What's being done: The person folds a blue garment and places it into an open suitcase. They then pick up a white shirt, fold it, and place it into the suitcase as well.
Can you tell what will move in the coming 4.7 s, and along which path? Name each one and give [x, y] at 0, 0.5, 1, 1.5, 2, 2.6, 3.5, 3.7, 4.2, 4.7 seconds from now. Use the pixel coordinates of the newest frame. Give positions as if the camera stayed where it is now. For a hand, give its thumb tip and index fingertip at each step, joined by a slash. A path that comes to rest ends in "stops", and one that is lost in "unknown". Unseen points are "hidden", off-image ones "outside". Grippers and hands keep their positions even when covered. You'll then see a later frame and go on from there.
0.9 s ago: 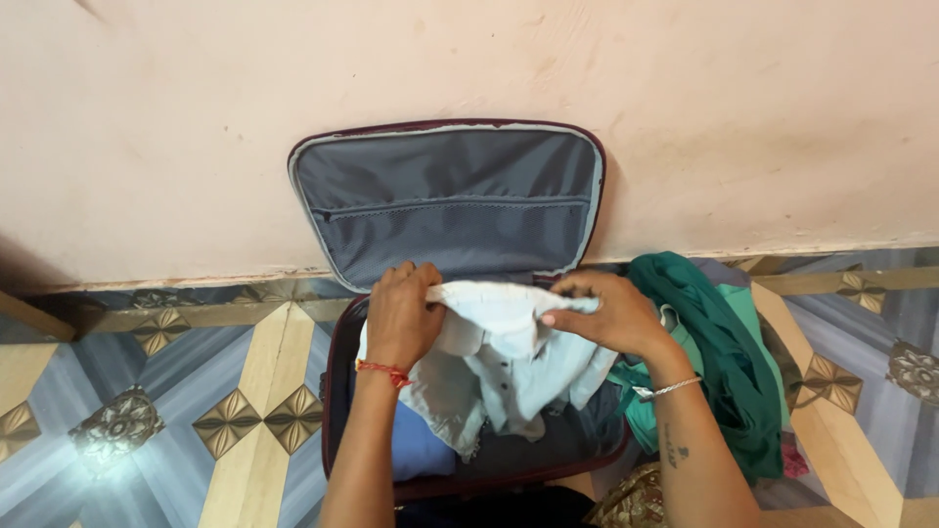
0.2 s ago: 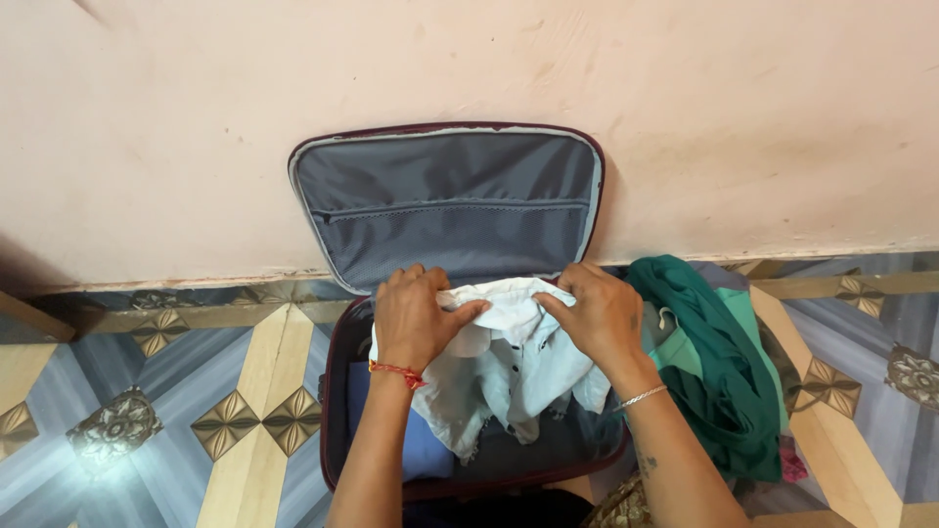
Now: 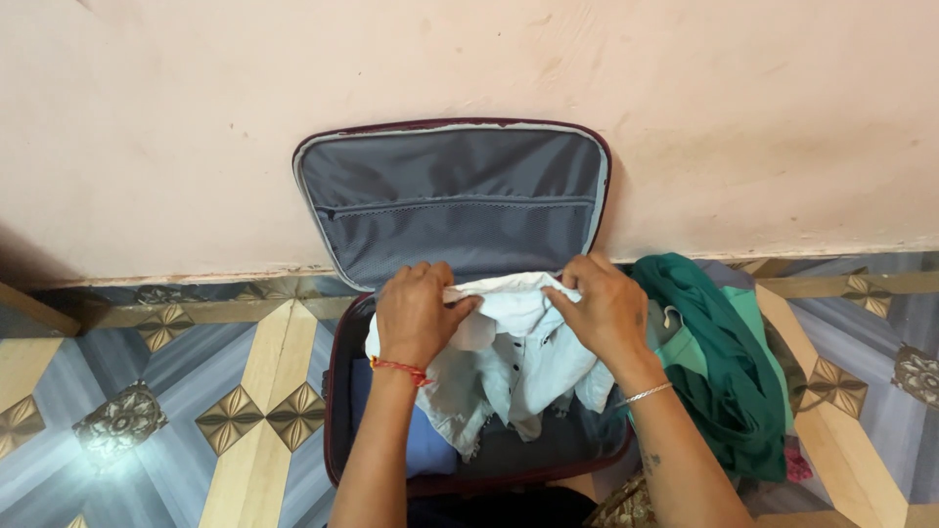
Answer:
white shirt: [506, 349] [520, 332] [508, 346] [505, 344] [485, 362] [500, 360] [492, 360] [488, 369] [482, 394] [476, 360]
left hand: [474, 304]/[446, 289] [441, 307]/[468, 299] [435, 290]/[445, 295] [476, 296]/[440, 282] [453, 286]/[443, 282] [499, 324]/[492, 260] [493, 333]/[516, 264] [499, 326]/[514, 274] [494, 351]/[490, 296] [465, 291]/[466, 279]
right hand: [548, 292]/[572, 288] [575, 277]/[585, 274] [558, 307]/[559, 287] [542, 292]/[572, 290] [485, 321]/[487, 327] [508, 303]/[495, 300] [505, 320]/[511, 277] [513, 329]/[496, 293] [510, 347]/[486, 307] [488, 327]/[496, 278]

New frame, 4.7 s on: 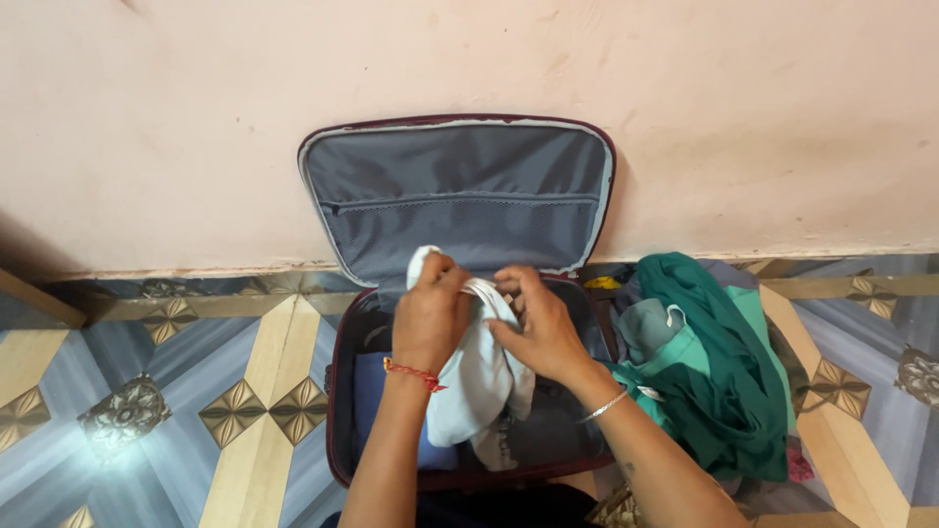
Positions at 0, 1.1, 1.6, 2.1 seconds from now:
white shirt: [477, 359] [465, 306] [483, 317] [507, 339]
left hand: [466, 291]/[468, 278] [449, 251]/[436, 259] [471, 279]/[464, 253] [474, 281]/[496, 231]
right hand: [490, 326]/[497, 278] [463, 354]/[479, 324] [532, 279]/[544, 264] [561, 266]/[550, 267]

